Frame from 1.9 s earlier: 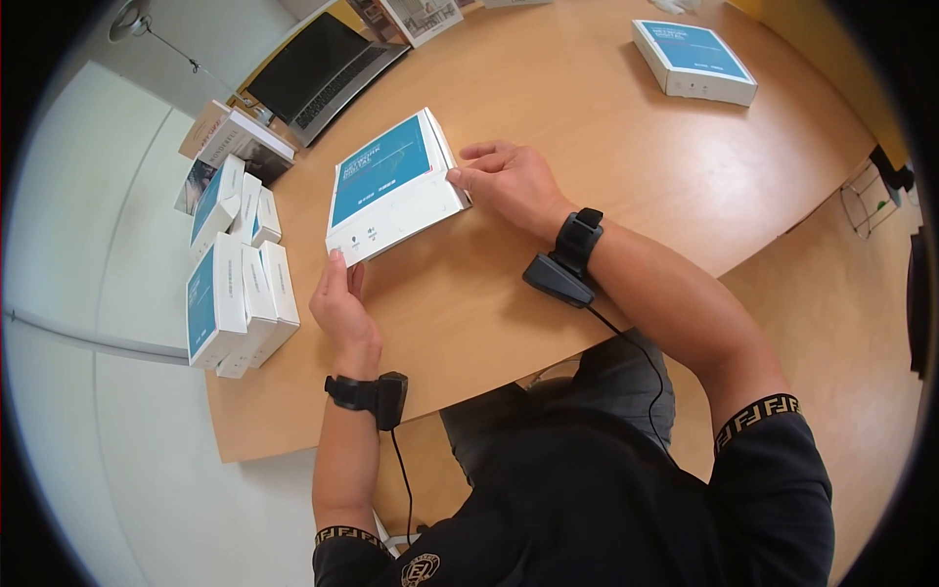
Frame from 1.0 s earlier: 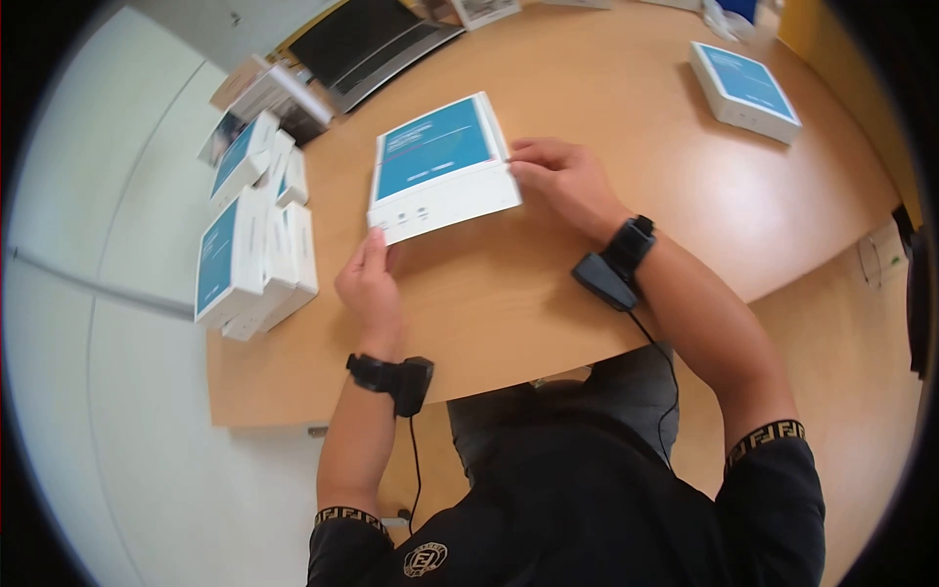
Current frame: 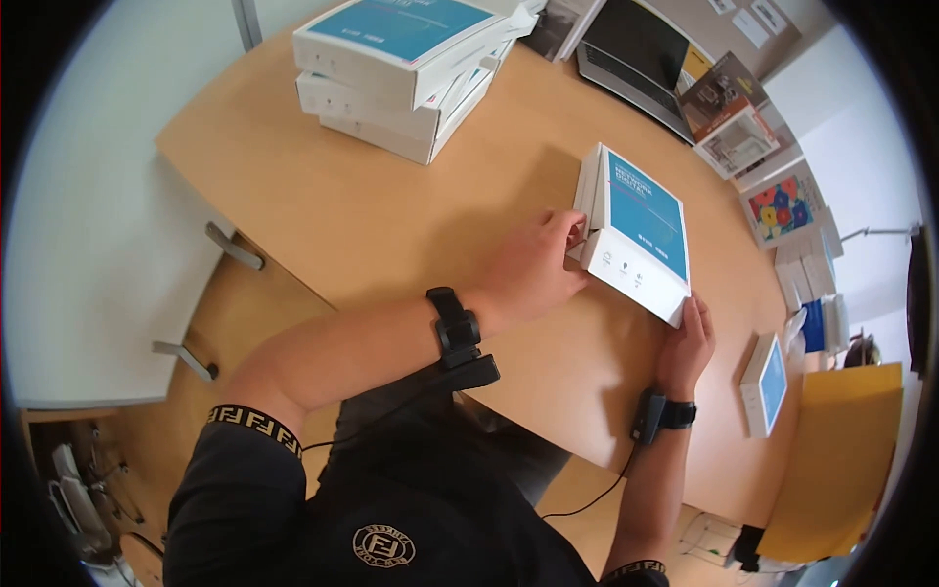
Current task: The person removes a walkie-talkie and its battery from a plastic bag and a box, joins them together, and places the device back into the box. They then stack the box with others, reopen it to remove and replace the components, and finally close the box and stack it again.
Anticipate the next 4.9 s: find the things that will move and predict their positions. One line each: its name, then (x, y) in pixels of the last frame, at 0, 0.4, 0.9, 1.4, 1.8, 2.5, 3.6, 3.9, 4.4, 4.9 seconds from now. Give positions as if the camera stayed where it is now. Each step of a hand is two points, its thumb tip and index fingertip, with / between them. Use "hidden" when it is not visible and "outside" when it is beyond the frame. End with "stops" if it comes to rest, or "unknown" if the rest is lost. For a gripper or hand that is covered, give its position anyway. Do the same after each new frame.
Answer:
white and teal cardboard box: (635, 232) (634, 230) (634, 231) (633, 229) (644, 241) (651, 255) (655, 260) (653, 259) (652, 249) (651, 259)
right hand: (693, 301)/(683, 290) (693, 303)/(685, 289) (692, 303)/(684, 289) (686, 303)/(686, 285) (660, 311)/(692, 283) (675, 326)/(698, 297) (676, 339)/(703, 301) (671, 334)/(694, 299) (664, 319)/(680, 299) (697, 310)/(674, 310)

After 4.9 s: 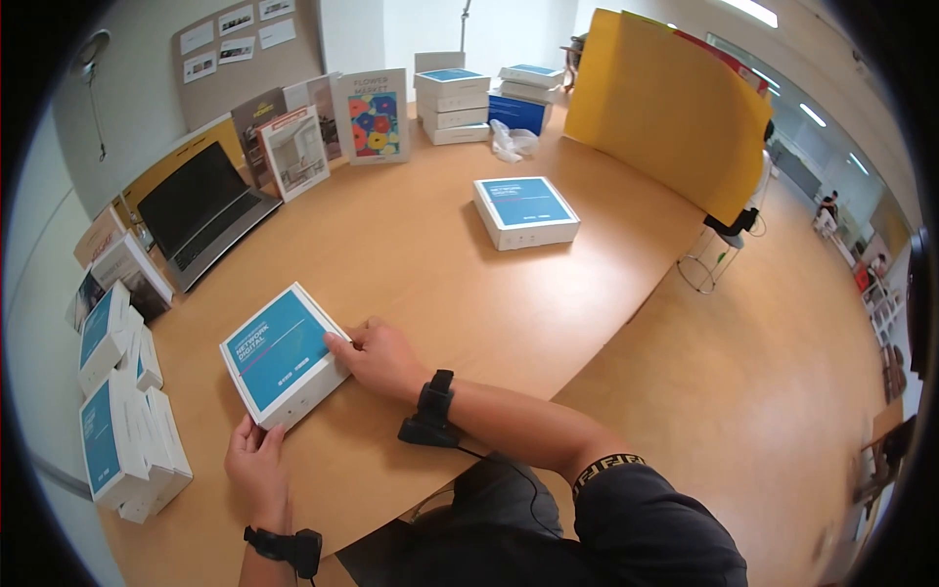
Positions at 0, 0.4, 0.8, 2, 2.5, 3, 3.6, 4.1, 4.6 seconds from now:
white and teal cardboard box: (286, 357) (307, 353) (439, 225) (531, 186) stops
white and teal cardboard box: (111, 437) (111, 437) (111, 437) (111, 437) (109, 437) (120, 436) (255, 355) (304, 341) (302, 352)
left hand: (276, 427)/(255, 407) (283, 432)/(263, 407) (297, 436)/(288, 422) (277, 429)/(279, 422) (77, 481)/(78, 487) (113, 496)/(113, 494) (258, 446)/(199, 414) (287, 421)/(258, 376) (299, 428)/(262, 379)
right hand: (331, 338)/(342, 346) (362, 332)/(351, 332) (534, 227)/(529, 219) (337, 295)/(333, 294) (205, 415)/(210, 404) (136, 411)/(142, 417) (288, 334)/(280, 334) (340, 332)/(341, 319) (341, 353)/(347, 321)

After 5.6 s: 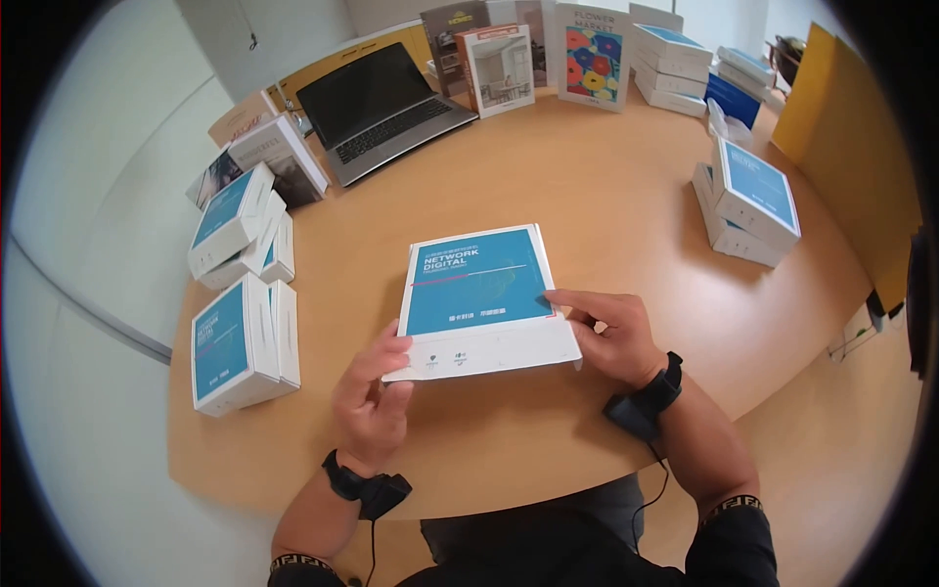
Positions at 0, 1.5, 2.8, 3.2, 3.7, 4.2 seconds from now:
white and teal cardboard box: (478, 298) (480, 292) (475, 287) (472, 286) stops
black walkie-talkie: hidden (502, 290) (472, 296) (474, 295) (420, 320) (401, 350)
translucent white plastic bag: hidden (503, 292) (496, 299) (500, 292) (480, 304) (450, 334)
left hand: (411, 394)/(398, 352) (450, 372)/(436, 355) (442, 363)/(426, 347) (439, 361)/(424, 346) (444, 392)/(420, 364) (444, 385)/(450, 385)
right hand: (570, 320)/(550, 294) (492, 260)/(488, 242) (496, 322)/(456, 268) (498, 321)/(454, 263) (445, 322)/(440, 203) (400, 372)/(422, 237)

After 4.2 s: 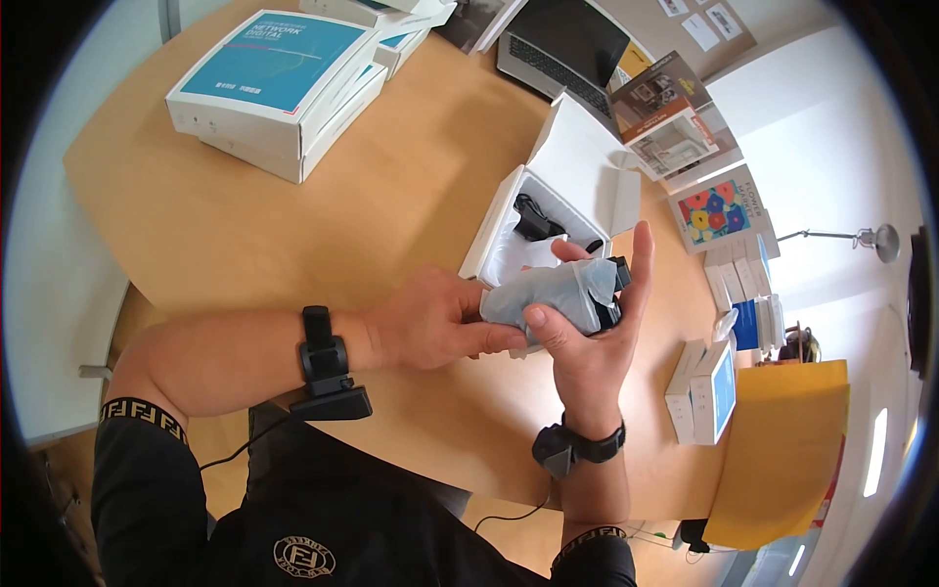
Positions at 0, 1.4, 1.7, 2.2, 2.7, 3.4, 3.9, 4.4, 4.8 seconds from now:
black walkie-talkie: (560, 298) (553, 331) (680, 310) (617, 354) (609, 355) stops
translucent white plastic bag: (543, 301) (478, 358) (485, 355) (493, 336) (501, 320) (501, 325) (506, 327) stops
black charger with cable and white accessory packet: (536, 220) (536, 220) (536, 220) (536, 220) (536, 220) (531, 216) (558, 197) (561, 209) (533, 218)
left hand: (516, 344)/(497, 339) (511, 386)/(524, 342) (500, 366)/(513, 343) (502, 327)/(508, 324) (488, 315)/(522, 287) (474, 320)/(516, 294) (475, 321)/(518, 296) (482, 322)/(518, 296) (483, 324)/(518, 297)
right hand: (526, 310)/(631, 228) (531, 349)/(569, 283) (703, 311)/(703, 282) (632, 331)/(630, 325) (633, 327)/(639, 321) (524, 235)/(528, 205) (548, 213)/(560, 197) (549, 223)/(562, 208) (528, 231)/(533, 207)

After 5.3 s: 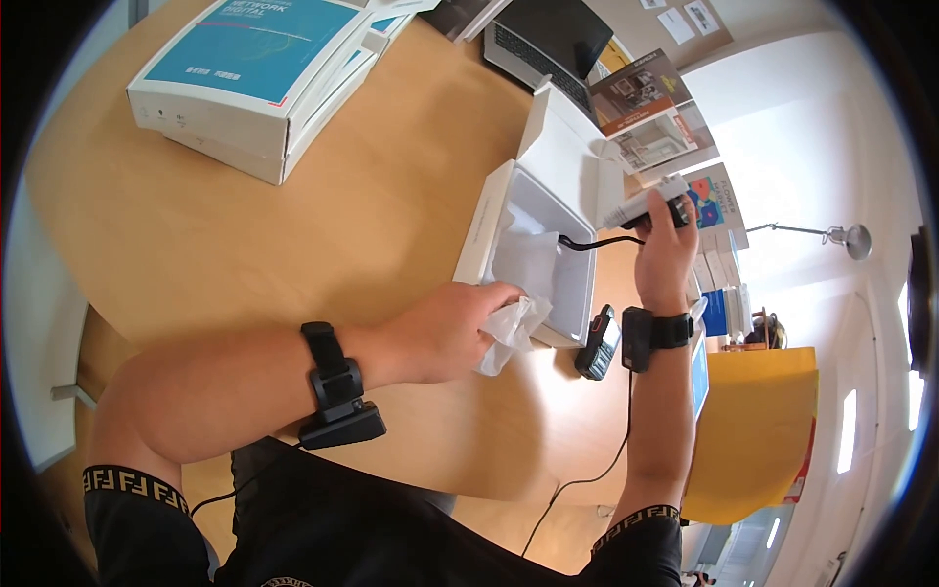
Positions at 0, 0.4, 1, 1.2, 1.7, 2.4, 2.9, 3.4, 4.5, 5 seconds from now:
white and teal cardboard box: (530, 252) (520, 232) (497, 183) stops
translucent white plastic bag: (511, 332) (502, 298) (476, 248) (484, 260) (499, 326) (494, 340) (489, 344) (522, 373) (522, 341) (518, 339)
black charger with cable and white accessory packet: (657, 205) (662, 248) (590, 252) (585, 255) (561, 244) stops
black wrist strap: (590, 244) (603, 251) (570, 265) stops
left hand: (482, 331)/(522, 302) (484, 305)/(509, 274) (465, 247)/(479, 213) (473, 257)/(494, 227) (508, 315)/(514, 307) (518, 314)/(511, 337) (514, 324)/(510, 333) (528, 378)/(539, 363) (534, 341)/(533, 323) (528, 346)/(527, 327)
right hand: (652, 194)/(653, 187) (663, 230)/(670, 225) (585, 244)/(602, 224) (586, 246)/(602, 227) (586, 280)/(583, 261) (508, 334)/(503, 307) (497, 338)/(494, 314) (567, 312)/(546, 301) (554, 331)/(540, 326) (652, 296)/(644, 290)

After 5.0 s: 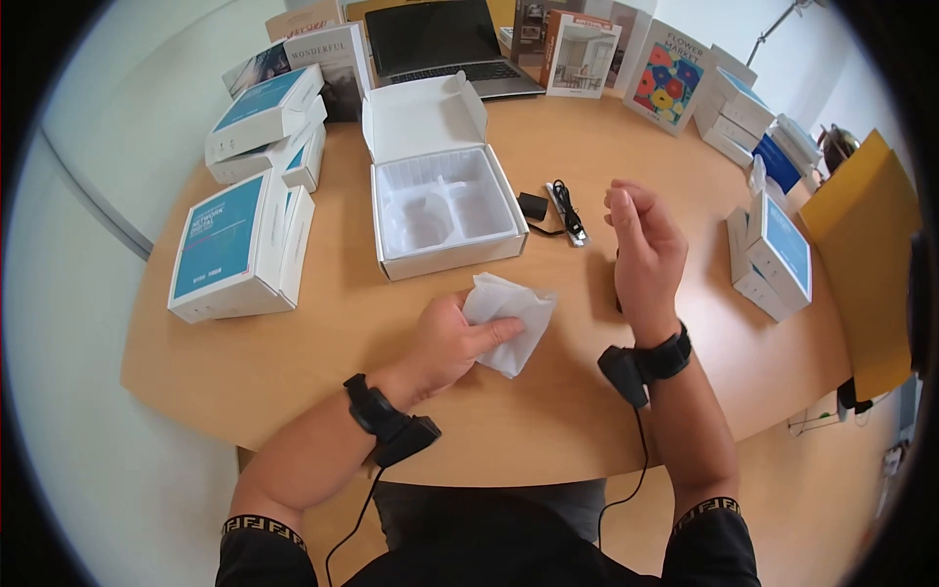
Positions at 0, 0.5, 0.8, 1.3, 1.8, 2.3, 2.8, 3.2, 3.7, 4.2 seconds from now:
black charger with cable and white accessory packet: (555, 210) (555, 210) (541, 201) (579, 208) (585, 210) (593, 204) (561, 133) (436, 149) (438, 171) (442, 174)
right hand: (612, 202)/(605, 200) (542, 199)/(538, 175) (528, 213)/(544, 207) (559, 201)/(587, 200) (579, 209)/(611, 215) (584, 214)/(594, 202) (544, 140)/(551, 145) (439, 164)/(434, 143) (445, 169)/(428, 153) (534, 183)/(536, 169)

